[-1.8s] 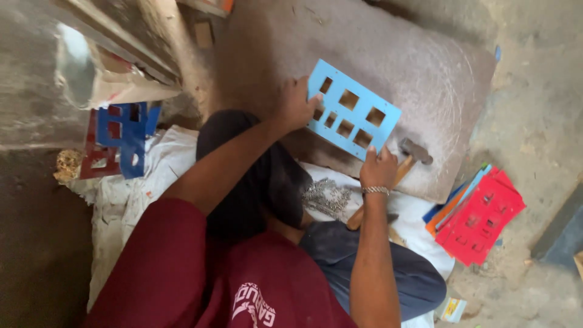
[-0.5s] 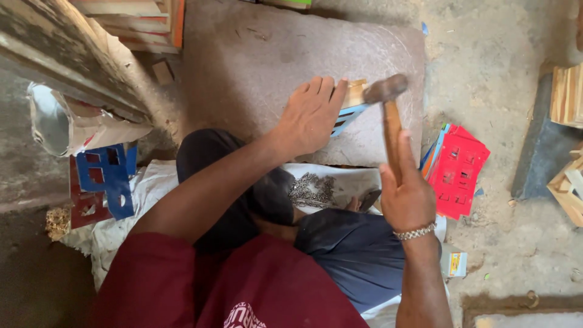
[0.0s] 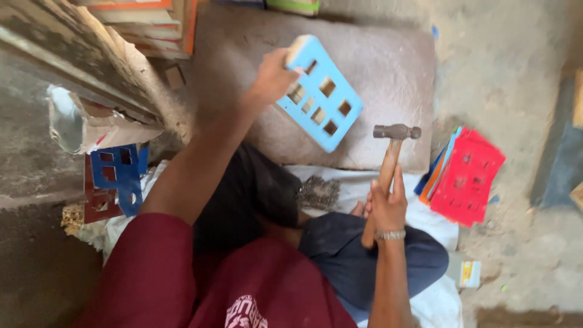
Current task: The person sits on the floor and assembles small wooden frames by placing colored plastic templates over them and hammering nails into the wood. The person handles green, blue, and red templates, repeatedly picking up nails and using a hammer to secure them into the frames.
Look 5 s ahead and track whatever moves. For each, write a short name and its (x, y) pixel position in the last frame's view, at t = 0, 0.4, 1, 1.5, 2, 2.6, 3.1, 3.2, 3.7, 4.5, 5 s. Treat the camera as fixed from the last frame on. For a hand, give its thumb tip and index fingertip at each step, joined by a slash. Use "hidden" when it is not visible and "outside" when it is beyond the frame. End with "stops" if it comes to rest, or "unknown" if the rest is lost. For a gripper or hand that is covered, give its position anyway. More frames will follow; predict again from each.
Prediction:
wooden frame with light blue template: (319, 94) (323, 101) (325, 101) (323, 107) (331, 108) stops
ball-peen hammer with wooden handle: (388, 169) (380, 142) (380, 151) (380, 151) (391, 148) (370, 196) (387, 146) (388, 146) (384, 145) (325, 97) (323, 96)
left hand: (302, 74)/(300, 62) (277, 85)/(268, 70) (284, 75)/(286, 71) (281, 76)/(278, 64) (320, 182)/(323, 179) (333, 121)/(337, 117) (302, 74)/(306, 69) (302, 76)/(307, 72) (300, 76)/(303, 72) (300, 76)/(287, 47) (301, 76)/(287, 48)
right hand: (373, 181)/(398, 161) (364, 148)/(383, 133) (284, 130)/(291, 117) (295, 140)/(303, 123) (372, 161)/(377, 160) (366, 169)/(365, 170) (378, 160)/(376, 157) (383, 157)/(378, 153) (360, 162)/(383, 145) (319, 131)/(331, 102) (321, 128)/(331, 98)

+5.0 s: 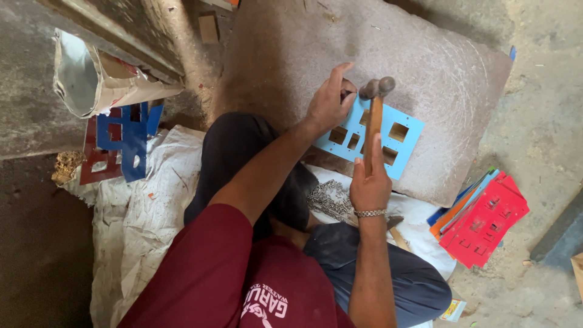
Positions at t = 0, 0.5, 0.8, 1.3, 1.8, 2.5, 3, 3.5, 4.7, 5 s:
wooden frame with light blue template: (370, 136) (370, 136) (369, 135) (369, 130) (359, 150) (379, 117) (361, 126) (372, 116) (367, 140) (354, 135)
ball-peen hammer with wooden handle: (373, 129) (380, 126) (475, 168) (368, 121) (410, 218) (402, 206) (390, 194) (391, 198) (430, 206) (397, 205)
left hand: (353, 96)/(350, 64) (351, 96)/(347, 59) (343, 96)/(346, 73) (341, 93)/(343, 75) (326, 172)/(374, 127) (355, 93)/(343, 68) (350, 102)/(352, 77) (362, 95)/(373, 85) (370, 142)/(368, 114) (367, 125)/(367, 101)
right hand: (359, 161)/(382, 135) (365, 161)/(387, 136) (393, 167)/(419, 156) (353, 157)/(374, 134) (383, 230)/(414, 219) (383, 217)/(409, 204) (372, 209)/(395, 193) (374, 211)/(397, 196) (397, 220)/(431, 211) (377, 215)/(403, 204)

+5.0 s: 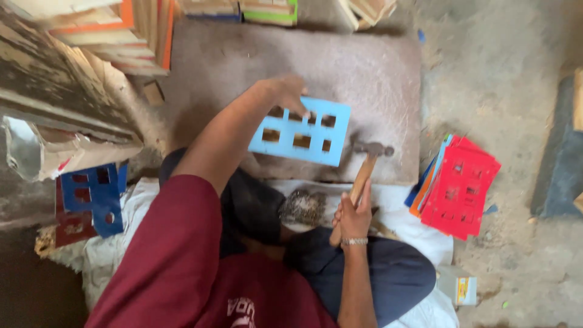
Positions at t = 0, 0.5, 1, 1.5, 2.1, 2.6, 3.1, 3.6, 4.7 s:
wooden frame with light blue template: (300, 129) (291, 109) stops
ball-peen hammer with wooden handle: (361, 181) (345, 163) (356, 172) (355, 171) (357, 167) (359, 158) (347, 115) (341, 111) (358, 169)
left hand: (307, 117)/(304, 96) (293, 212)/(302, 203) (294, 203)/(297, 198) (309, 185)/(309, 184) (319, 85)/(324, 81) (324, 89)/(328, 86) (323, 90)/(320, 64) (322, 89)/(315, 59) (322, 97)/(320, 77)
right hand: (342, 196)/(367, 179) (329, 187)/(350, 167) (338, 187)/(362, 169) (340, 186)/(363, 168) (342, 181)/(364, 165) (341, 181)/(366, 163) (332, 148)/(351, 125) (332, 144)/(346, 118) (341, 183)/(367, 169)

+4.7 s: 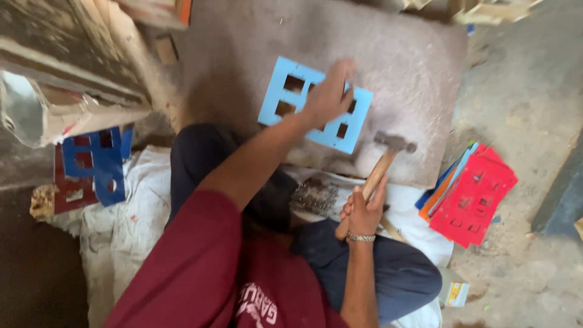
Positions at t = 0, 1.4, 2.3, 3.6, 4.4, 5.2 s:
wooden frame with light blue template: (315, 105) (315, 105) (315, 105) (314, 101) (338, 119) outside
ball-peen hammer with wooden handle: (377, 175) (381, 173) (333, 119) (310, 105) (395, 167) (390, 164)
left hand: (351, 94)/(354, 72) (289, 66)/(291, 61) (292, 63)/(296, 53) (280, 60)/(275, 42) (294, 137)/(306, 136) outside
right hand: (358, 188)/(385, 175) (364, 186)/(387, 171) (319, 160)/(342, 133) (312, 122)/(333, 92) (380, 177)/(405, 161) (380, 176)/(400, 162)

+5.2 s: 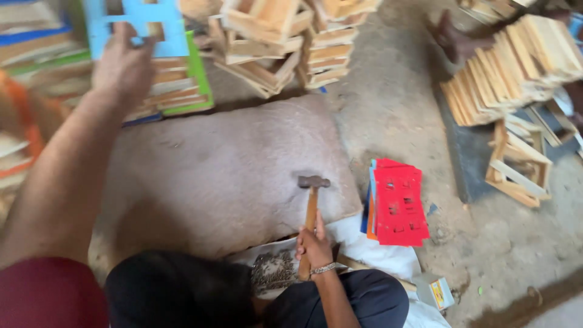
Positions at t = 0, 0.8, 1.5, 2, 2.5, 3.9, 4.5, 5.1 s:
ball-peen hammer with wooden handle: (311, 217) (311, 215) (310, 217) (312, 221) (382, 197) (267, 198) (309, 230) (323, 204)
plain wooden box frame: (261, 14) (283, 15) (239, 199) (237, 181) (226, 182) (263, 172) (236, 206) (240, 208)
red plastic template: (400, 204) (400, 204) (400, 204) (400, 204) (400, 204) (400, 204) (400, 204) (411, 212)
left hand: (154, 69)/(160, 41) (300, 35)/(290, 15) (223, 218)/(216, 205) (215, 184)/(219, 171) (213, 177)/(214, 169) (232, 186)/(221, 175) (234, 187)/(229, 183) (396, 222)/(395, 221)
right hand: (305, 230)/(321, 212) (303, 223)/(320, 208) (302, 227)/(303, 224) (302, 232)/(305, 230) (318, 225)/(335, 221) (248, 238)/(260, 231) (292, 240)/(299, 239) (290, 241)/(291, 240)

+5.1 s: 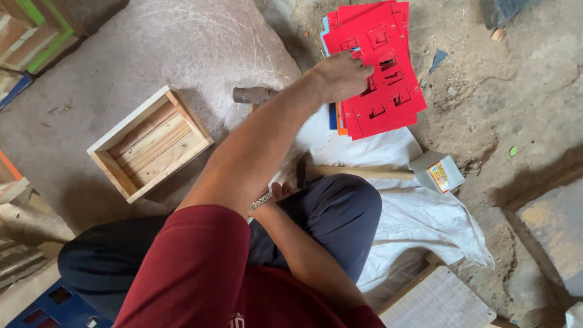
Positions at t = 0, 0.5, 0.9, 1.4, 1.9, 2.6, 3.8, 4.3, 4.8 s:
ball-peen hammer with wooden handle: (255, 105) (261, 145) (245, 140) (236, 136) (236, 136) (236, 136) (260, 150) (257, 149) (251, 144)
plain wooden box frame: (151, 144) (151, 144) (151, 144) (143, 147) (123, 148) (107, 149) (13, 219) stops
red plastic template: (375, 73) (248, 81) (137, 144) (141, 136) (121, 139) (103, 142) outside stops
left hand: (344, 93)/(345, 93) (241, 137)/(239, 116) (154, 161)/(152, 155) (109, 142)/(111, 140) (106, 127)/(102, 117) (115, 141)/(121, 144) (234, 217)/(234, 210) (238, 202)/(237, 198) (238, 206)/(236, 202)
right hand: (227, 159)/(232, 157) (244, 145)/(252, 145) (219, 166)/(233, 136) (187, 162)/(175, 130) (187, 157)/(179, 142) (194, 136)/(211, 114) (272, 162)/(271, 165) (259, 162)/(262, 161) (253, 161)/(257, 160)

